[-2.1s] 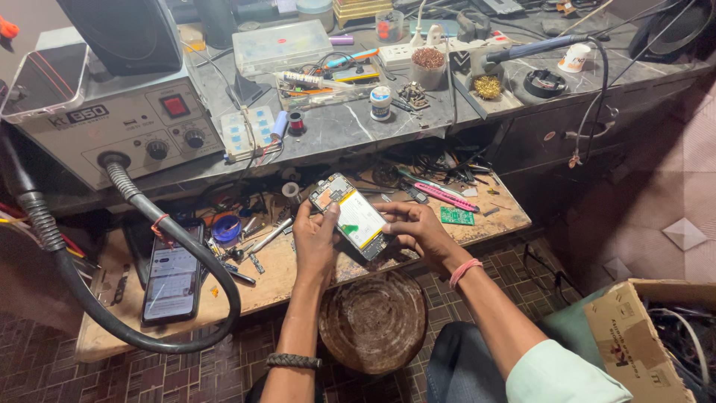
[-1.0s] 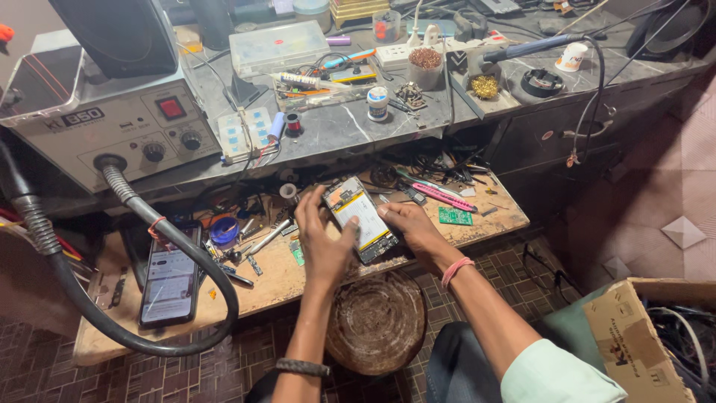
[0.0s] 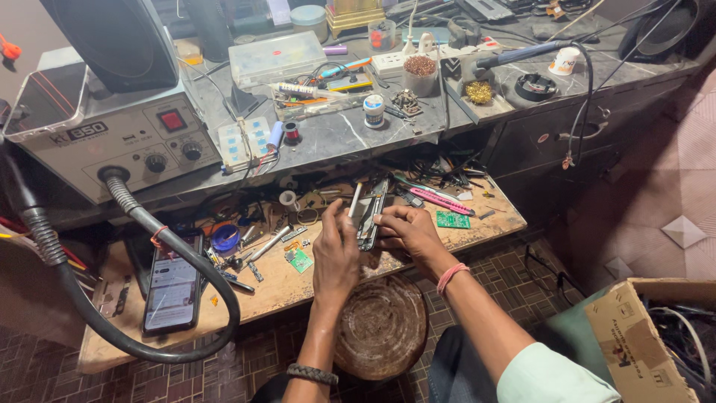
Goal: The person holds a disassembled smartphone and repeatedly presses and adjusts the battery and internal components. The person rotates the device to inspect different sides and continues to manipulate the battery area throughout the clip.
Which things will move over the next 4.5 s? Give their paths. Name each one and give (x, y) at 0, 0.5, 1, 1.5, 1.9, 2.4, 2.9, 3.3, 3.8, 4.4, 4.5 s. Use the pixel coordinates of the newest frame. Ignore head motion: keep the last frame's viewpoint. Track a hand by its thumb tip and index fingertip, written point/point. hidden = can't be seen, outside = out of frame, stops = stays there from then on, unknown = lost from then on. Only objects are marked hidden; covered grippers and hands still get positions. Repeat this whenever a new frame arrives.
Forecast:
disassembled smartphone: (373, 215) (367, 215) (370, 207) (369, 206) (371, 208) (372, 204) (375, 205) (373, 205) (383, 197) (393, 196) (393, 196)
white phone battery with yellow edges: (355, 204) (320, 209) (337, 215) (339, 222) (340, 222) (343, 222) (345, 219) (342, 218) (342, 217) (345, 225) (340, 217)
left hand: (346, 216)/(340, 204) (310, 222)/(312, 203) (358, 223)/(350, 218) (362, 226)/(349, 229) (357, 225)/(350, 222) (365, 233)/(352, 221) (362, 230)/(354, 221) (359, 227)/(352, 220) (337, 217)/(332, 197) (348, 224)/(343, 211) (360, 226)/(355, 223)
right hand: (378, 219)/(377, 220) (383, 215)/(381, 216) (389, 212)/(384, 212) (389, 213)/(382, 212) (387, 214)/(382, 212) (378, 228)/(381, 209) (375, 233)/(384, 208) (390, 229)/(383, 206) (390, 226)/(392, 201) stops

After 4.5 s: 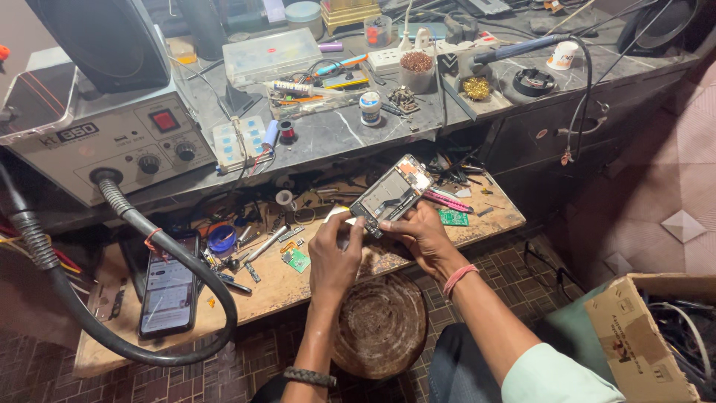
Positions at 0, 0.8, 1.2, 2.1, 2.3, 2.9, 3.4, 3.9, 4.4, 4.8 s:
left hand: (359, 226)/(354, 223) (361, 227)/(348, 209) (359, 228)/(347, 213) (360, 229)/(352, 217) (359, 228)/(353, 217) (359, 230)/(350, 222) (359, 229)/(353, 219) stops

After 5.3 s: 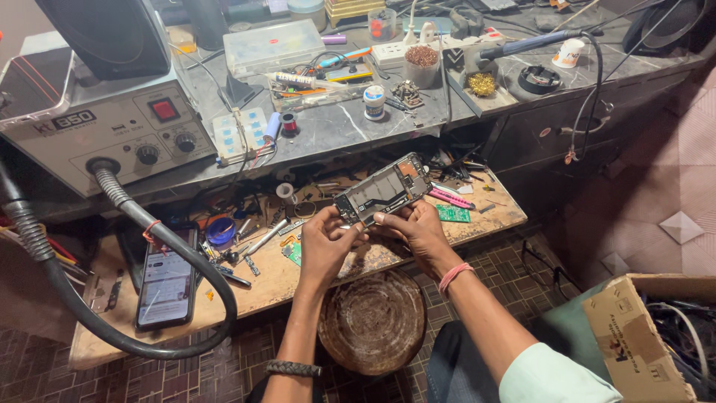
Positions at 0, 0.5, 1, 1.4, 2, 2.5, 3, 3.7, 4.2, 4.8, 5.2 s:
left hand: (360, 223)/(355, 214) (361, 223)/(355, 216) (358, 224)/(355, 217) (358, 223)/(354, 216) (357, 222)/(354, 217) (358, 224)/(354, 218) (359, 223)/(356, 216) (360, 225)/(358, 216) (359, 224)/(357, 214) (351, 215)/(347, 204) (339, 211)/(343, 210)
right hand: (379, 217)/(383, 206) (377, 218)/(382, 210) (379, 217)/(384, 206) (377, 218)/(380, 206) (378, 217)/(381, 205) (377, 216)/(382, 207) (378, 217)/(382, 210) (377, 221)/(383, 207) (377, 221)/(385, 207) (389, 211)/(389, 195) (425, 187)/(399, 186)

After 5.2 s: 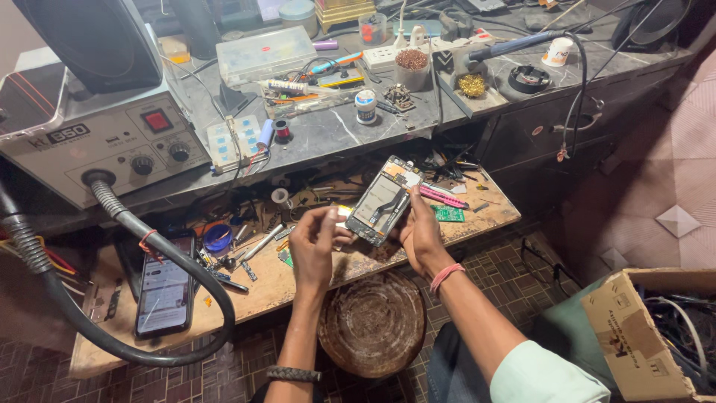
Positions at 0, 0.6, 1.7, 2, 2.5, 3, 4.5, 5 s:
disassembled smartphone: (384, 200) (393, 210) (392, 214) (391, 215) (389, 217) (387, 218) (381, 220) (380, 221)
white phone battery with yellow edges: (341, 216) (345, 226) (377, 210) (391, 214) (390, 219) (387, 220) (381, 224) (380, 224)
left hand: (333, 214)/(338, 213) (355, 231)/(329, 213) (360, 204)/(361, 197) (379, 205)/(375, 195) (380, 209)/(373, 197) (375, 214)/(361, 197) (369, 199)/(366, 189) (366, 194)/(368, 193)
right hand: (419, 188)/(394, 187) (425, 188)/(397, 190) (423, 190)/(392, 192) (423, 189)/(391, 191) (407, 193)/(383, 199) (394, 214)/(382, 200) stops

